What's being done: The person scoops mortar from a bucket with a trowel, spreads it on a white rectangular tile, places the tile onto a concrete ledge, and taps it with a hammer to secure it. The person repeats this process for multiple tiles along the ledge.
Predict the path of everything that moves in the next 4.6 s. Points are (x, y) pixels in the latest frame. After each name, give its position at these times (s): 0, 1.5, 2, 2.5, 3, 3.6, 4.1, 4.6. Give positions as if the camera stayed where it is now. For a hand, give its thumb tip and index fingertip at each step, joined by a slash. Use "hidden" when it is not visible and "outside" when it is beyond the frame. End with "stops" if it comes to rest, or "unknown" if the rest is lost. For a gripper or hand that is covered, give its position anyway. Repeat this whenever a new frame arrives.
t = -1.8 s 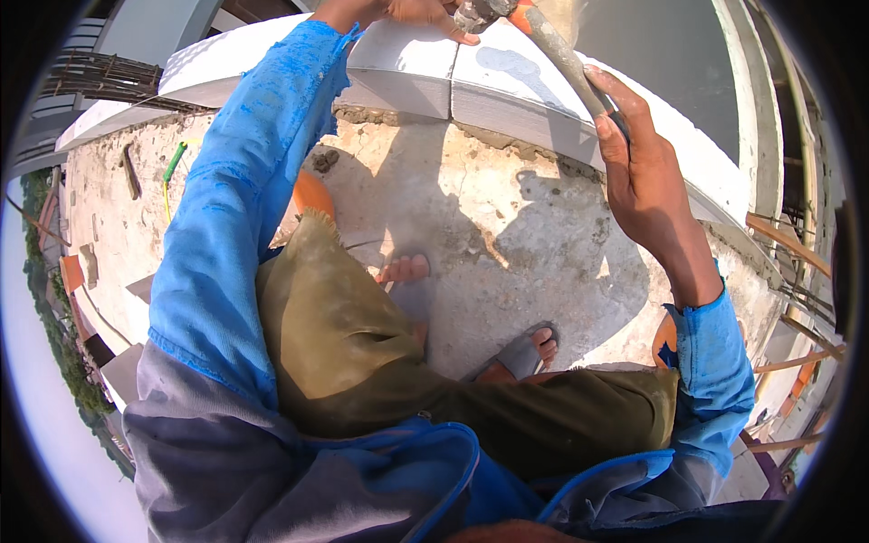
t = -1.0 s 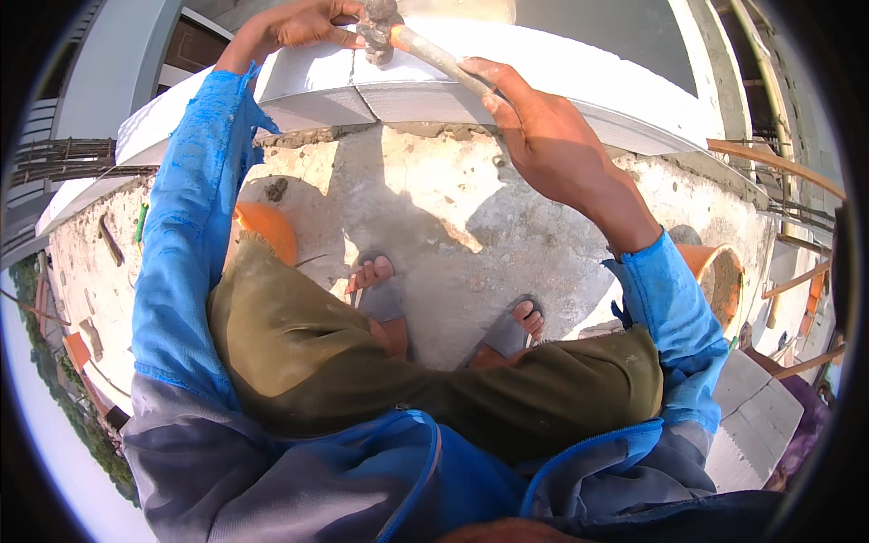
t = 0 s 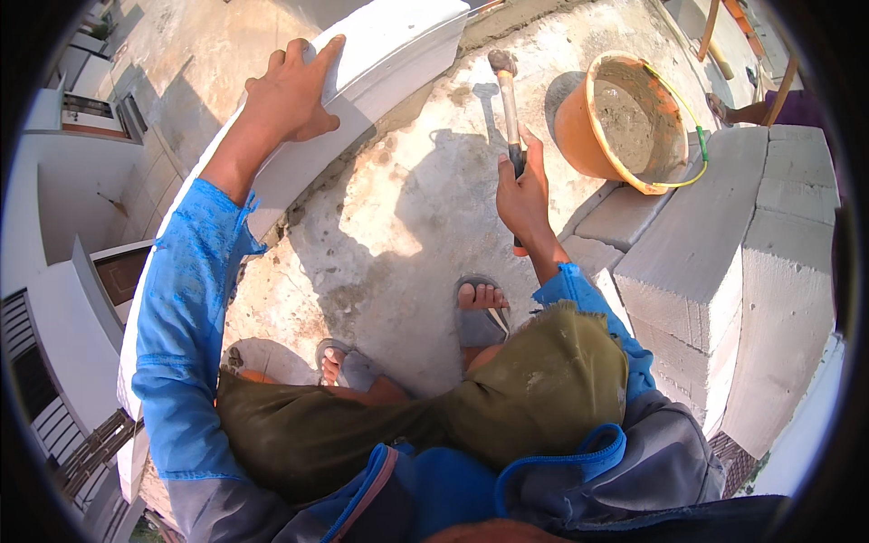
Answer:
hammer with orange and black handle: (511, 119) (471, 130) (471, 130) (467, 172) (399, 175) (412, 159) (361, 99) (410, 224)
left hand: (322, 122)/(336, 40) (310, 135)/(342, 46) (320, 120)/(337, 49) (283, 116)/(271, 79) (276, 121)/(259, 85) (278, 118)/(261, 81) (279, 115)/(263, 85) (275, 126)/(270, 93)
right hand: (505, 158)/(515, 130) (437, 12)/(426, 8) (473, 105)/(485, 96) (481, 213)/(493, 215) (444, 199)/(454, 190) (463, 202)/(464, 188) (454, 122)/(455, 130) (489, 196)/(488, 181)

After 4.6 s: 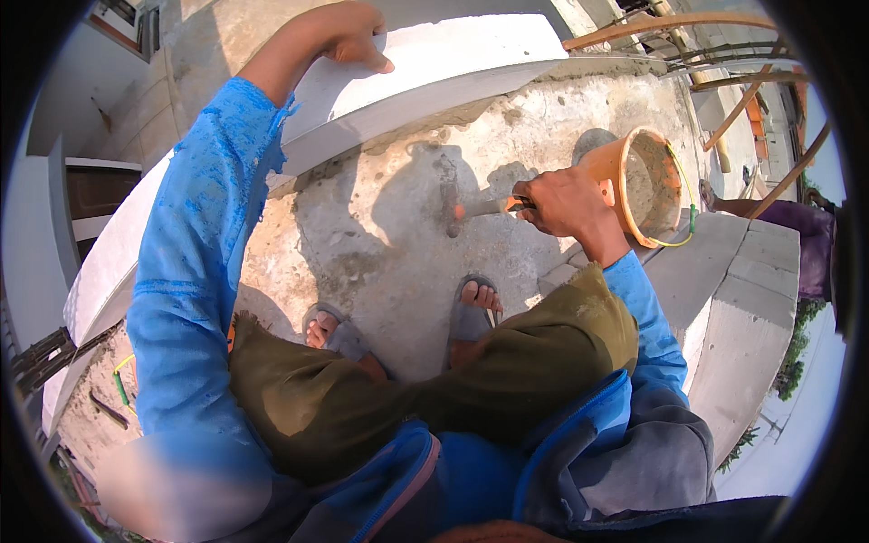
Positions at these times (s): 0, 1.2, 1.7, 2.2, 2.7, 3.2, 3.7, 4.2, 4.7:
hammer with orange and black handle: (489, 208) (445, 172) (297, 215) (278, 224) (279, 228) (264, 253) (264, 87) (683, 114) (613, 88)
left hand: (375, 72)/(374, 41) (307, 74)/(306, 48) (255, 117)/(258, 79) (257, 129)/(256, 97) (219, 135)/(216, 116) (204, 151)/(212, 137) (210, 153)/(214, 135) (207, 165)/(205, 149) (315, 128)/(289, 72)
right hand: (529, 209)/(529, 196) (503, 152)/(498, 144) (369, 184)/(363, 170) (348, 194)/(346, 177) (357, 199)/(352, 182) (377, 242)/(368, 221) (385, 145)/(374, 142) (693, 125)/(681, 122) (616, 98)/(603, 99)

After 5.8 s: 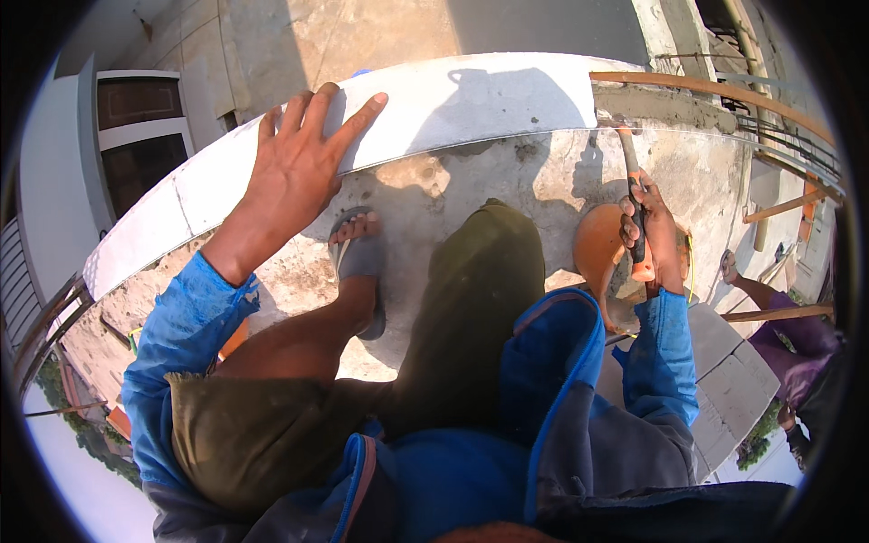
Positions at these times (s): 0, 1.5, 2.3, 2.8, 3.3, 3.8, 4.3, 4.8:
hammer with orange and black handle: (631, 170) (627, 155) (607, 173) (619, 161) (611, 160) (596, 168) (554, 177) (555, 174)
left hand: (326, 165)/(385, 96) (357, 136)/(421, 94) (352, 149)/(422, 102) (351, 153)/(420, 101) (352, 151)/(422, 102) (350, 151)/(419, 104) (354, 166)/(418, 105) (369, 184)/(411, 95)
right hand: (635, 187)/(632, 168) (631, 171)/(625, 159) (610, 187)/(606, 165) (613, 180)/(611, 161) (605, 183)/(600, 160) (585, 184)/(593, 165) (521, 215)/(547, 197) (518, 204)/(541, 189)

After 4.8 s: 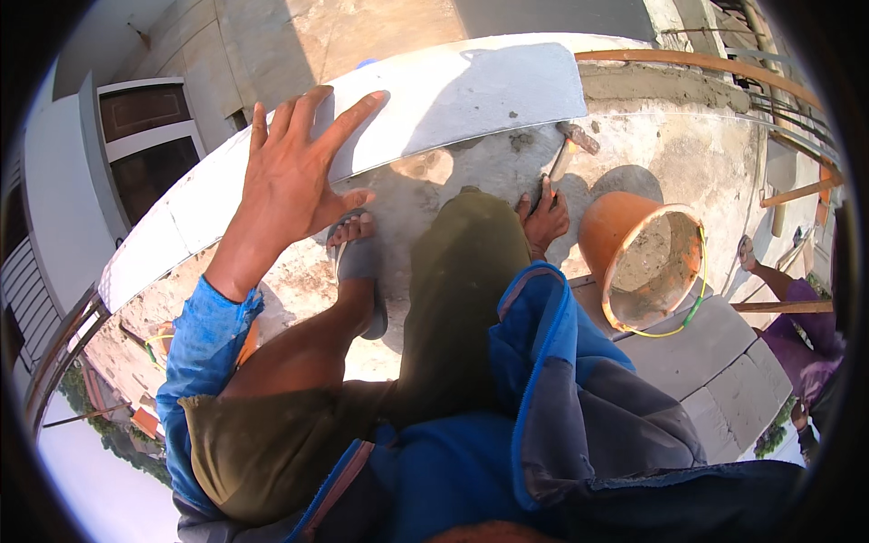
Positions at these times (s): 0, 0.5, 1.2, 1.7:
hammer with orange and black handle: (558, 164) (560, 162) (561, 182) (562, 190)
left hand: (353, 192)/(381, 100) (364, 185)/(365, 90) (292, 456)/(254, 452) (362, 499)/(340, 497)
right hand: (523, 196)/(546, 179) (530, 195)/(550, 178) (531, 197)/(546, 179) (428, 323)/(438, 298)

